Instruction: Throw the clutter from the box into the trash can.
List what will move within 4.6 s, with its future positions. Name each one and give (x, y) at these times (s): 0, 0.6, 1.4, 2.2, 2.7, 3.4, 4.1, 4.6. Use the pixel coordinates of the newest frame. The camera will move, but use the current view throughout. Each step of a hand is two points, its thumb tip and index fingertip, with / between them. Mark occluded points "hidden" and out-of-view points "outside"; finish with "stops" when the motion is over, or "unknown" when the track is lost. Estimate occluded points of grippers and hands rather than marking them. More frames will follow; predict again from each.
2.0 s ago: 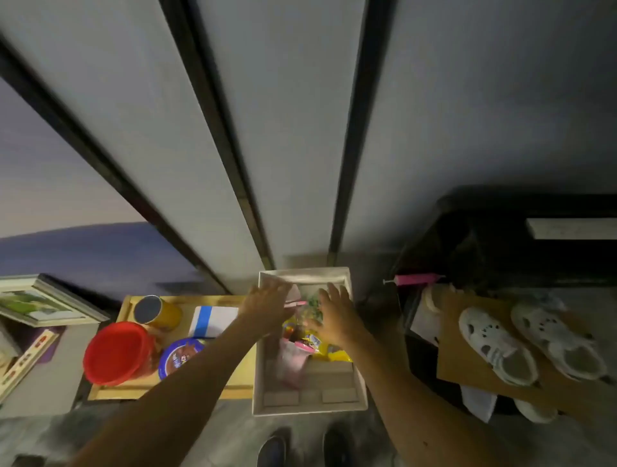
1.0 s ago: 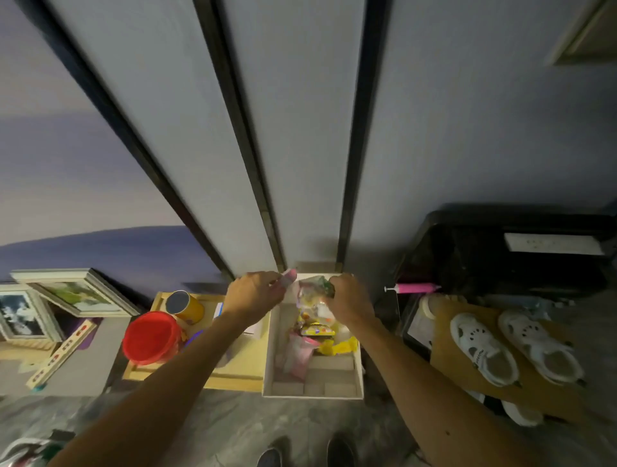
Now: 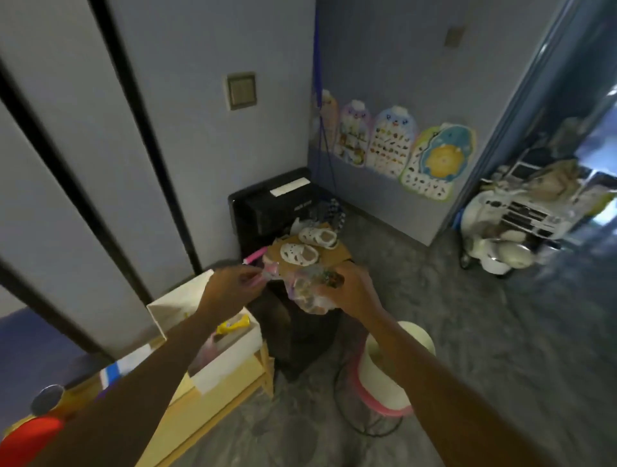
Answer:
small pink wrapper: (266, 272) (420, 305) (391, 354) hidden hidden hidden hidden hidden
crumpled clear plastic wrappers: (310, 287) (442, 325) (407, 367) (400, 371) stops
left hand: (268, 279)/(268, 274) (426, 308)/(414, 307) (384, 358)/(388, 356) (436, 242)/(409, 219) (404, 181)/(367, 159) (250, 258)/(200, 248) (168, 284)/(141, 294) (196, 296)/(171, 321)
right hand: (317, 288)/(328, 281) (452, 330)/(459, 330) (413, 370)/(416, 363) (483, 250)/(510, 245) (461, 183)/(484, 169) (298, 255)/(306, 217) (195, 287)/(206, 262) (204, 312)/(204, 299)

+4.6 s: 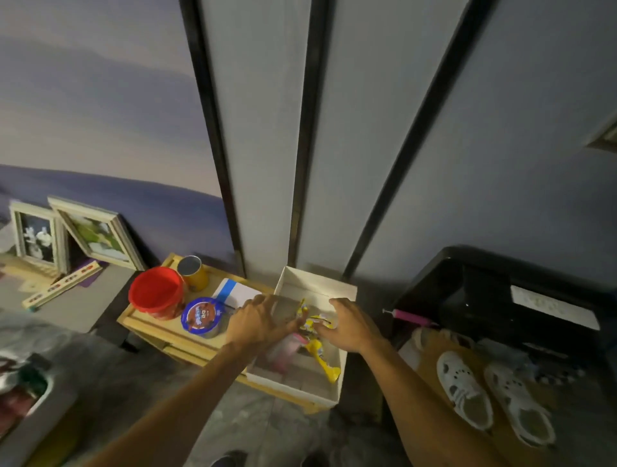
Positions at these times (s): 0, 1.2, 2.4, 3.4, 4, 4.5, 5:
translucent pink pouch: (286, 352) (296, 315) (181, 410) hidden outside outside outside
yellow snack wrappers: (316, 342) (313, 311) (358, 349) hidden outside outside outside
left hand: (311, 314)/(281, 295) (299, 323)/(288, 301) (251, 382)/(276, 261) outside outside outside outside
right hand: (309, 323)/(328, 303) (310, 315)/(315, 301) (359, 348)/(386, 337) outside outside outside outside

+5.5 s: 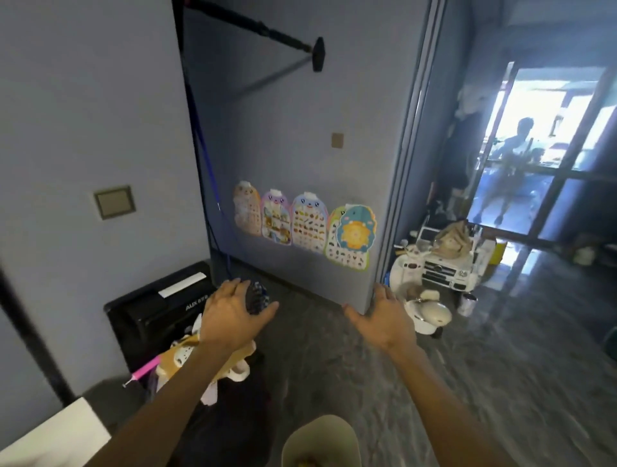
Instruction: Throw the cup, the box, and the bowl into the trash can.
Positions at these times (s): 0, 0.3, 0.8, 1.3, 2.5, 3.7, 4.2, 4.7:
left hand: (277, 303)/(247, 285) (217, 311)/(179, 293) outside unknown
right hand: (342, 301)/(374, 284) (282, 295)/(312, 270) (84, 445)/(134, 358) outside outside outside outside outside/(15, 465)

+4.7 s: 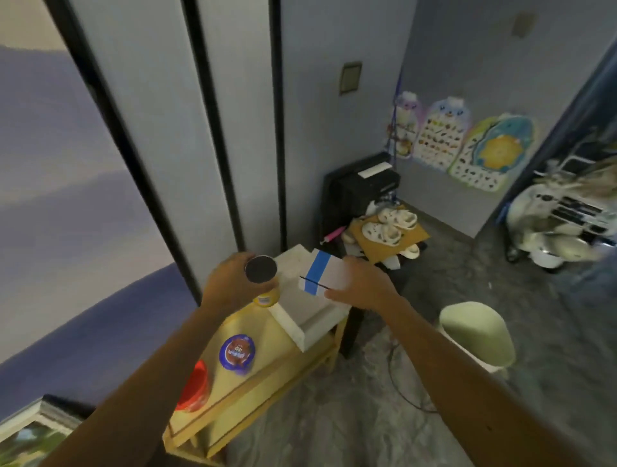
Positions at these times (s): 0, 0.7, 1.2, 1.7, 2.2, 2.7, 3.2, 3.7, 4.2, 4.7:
yellow cylindrical cup: (263, 277) (470, 319) (508, 308) (475, 300) (453, 325) (452, 336) (452, 336) (452, 336) hidden hidden
small white box with blue stripe: (324, 274) (536, 347) (566, 347) (512, 322) (474, 342) (472, 350) stops
left hand: (282, 282)/(265, 262) (508, 335)/(472, 298) (542, 319)/(516, 291) (498, 301)/(485, 282) (476, 321)/(465, 307) (488, 294)/(461, 281) (503, 229)/(467, 218) (477, 244)/(430, 234) (387, 382)/(321, 389) outside
right hand: (322, 291)/(342, 262) (546, 369)/(567, 342) (577, 357)/(606, 347) (520, 314)/(540, 316) (482, 332)/(497, 335) (507, 308)/(520, 309) (561, 239)/(580, 234) (528, 239)/(533, 222) (437, 318)/(426, 280) (329, 390)/(330, 337)

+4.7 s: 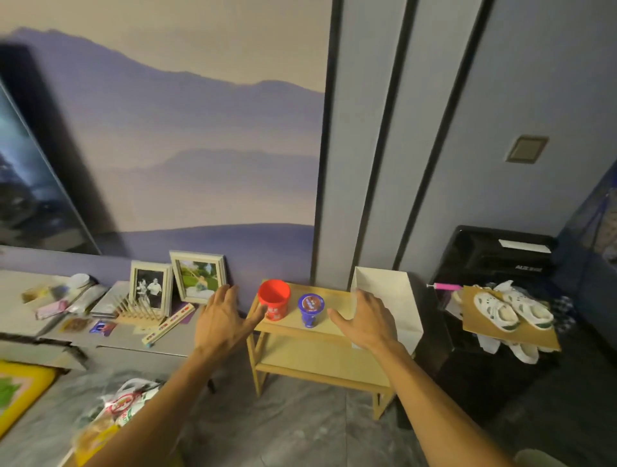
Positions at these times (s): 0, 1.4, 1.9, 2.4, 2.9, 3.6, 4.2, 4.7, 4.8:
red plastic bowl: (275, 298) (277, 289) (277, 271) (301, 236) (398, 277) (573, 432) (611, 454) outside outside
blue snack cup with printed lid: (310, 308) (307, 302) (315, 282) (344, 250) (444, 313) outside outside outside outside
left hand: (268, 303)/(236, 288) (294, 296)/(262, 279) (292, 282)/(267, 261) (309, 252)/(296, 222) (394, 303)/(398, 255) outside/(571, 386) outside/(607, 417) outside/(581, 442) outside/(579, 443)
right hand: (327, 306)/(354, 294) (296, 313)/(313, 293) (305, 295)/(321, 278) (333, 260)/(361, 246) (426, 319)/(479, 321) outside outside outside outside

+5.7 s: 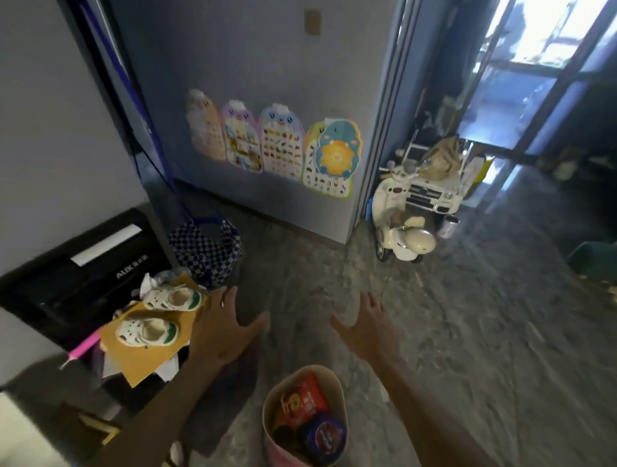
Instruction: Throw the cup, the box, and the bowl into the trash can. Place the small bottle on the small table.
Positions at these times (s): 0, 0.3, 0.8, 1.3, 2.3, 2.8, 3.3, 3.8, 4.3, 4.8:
left hand: (269, 308)/(234, 284) (231, 317)/(189, 296) outside unknown
right hand: (328, 309)/(363, 288) (314, 297)/(347, 270) outside/(168, 365) unknown

